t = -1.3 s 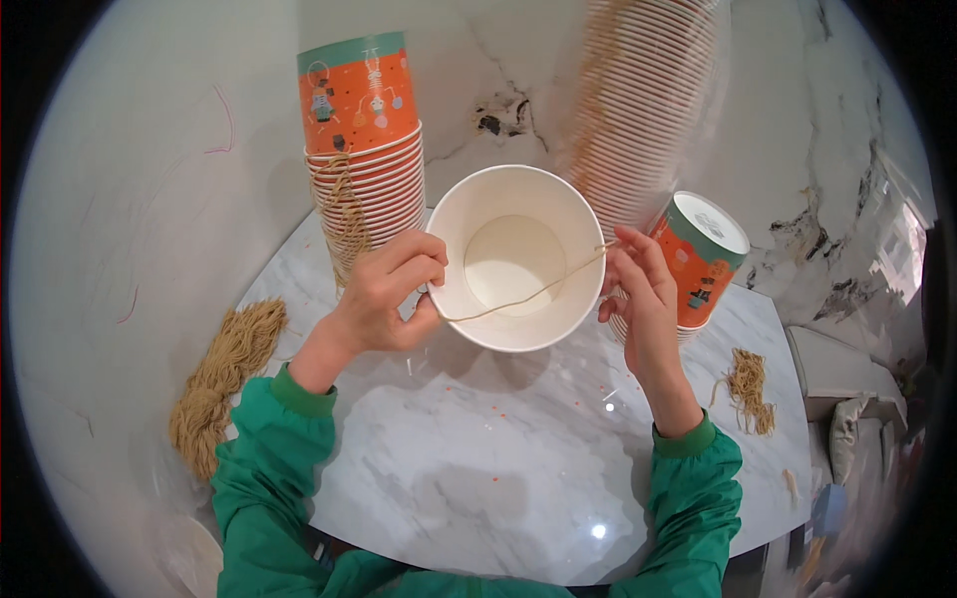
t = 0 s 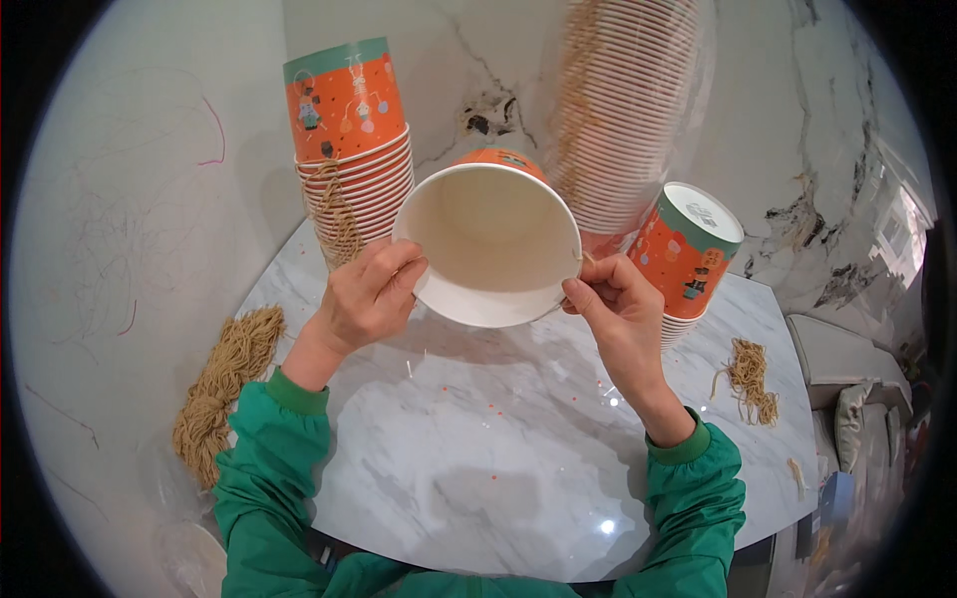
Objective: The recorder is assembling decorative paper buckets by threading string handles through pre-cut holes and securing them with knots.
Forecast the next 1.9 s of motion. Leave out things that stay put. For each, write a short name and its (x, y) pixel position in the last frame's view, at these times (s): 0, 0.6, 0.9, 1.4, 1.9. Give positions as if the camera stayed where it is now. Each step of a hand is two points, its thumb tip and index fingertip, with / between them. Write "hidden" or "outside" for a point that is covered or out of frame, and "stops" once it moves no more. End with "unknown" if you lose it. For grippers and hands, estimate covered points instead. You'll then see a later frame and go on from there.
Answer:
orange paper bucket: (487, 239) (480, 266) (480, 245) (495, 207) (505, 210)
tan string handle: (586, 262) (560, 328) (535, 318) (524, 308) (528, 311)
left hand: (400, 278)/(418, 261) (514, 306)/(507, 283) (518, 262)/(523, 287) (517, 278)/(519, 295) (523, 282)/(522, 293)
right hand: (570, 283)/(575, 278) (560, 297)/(574, 288) (536, 322)/(546, 309) (530, 317)/(542, 296) (536, 320)/(545, 313)

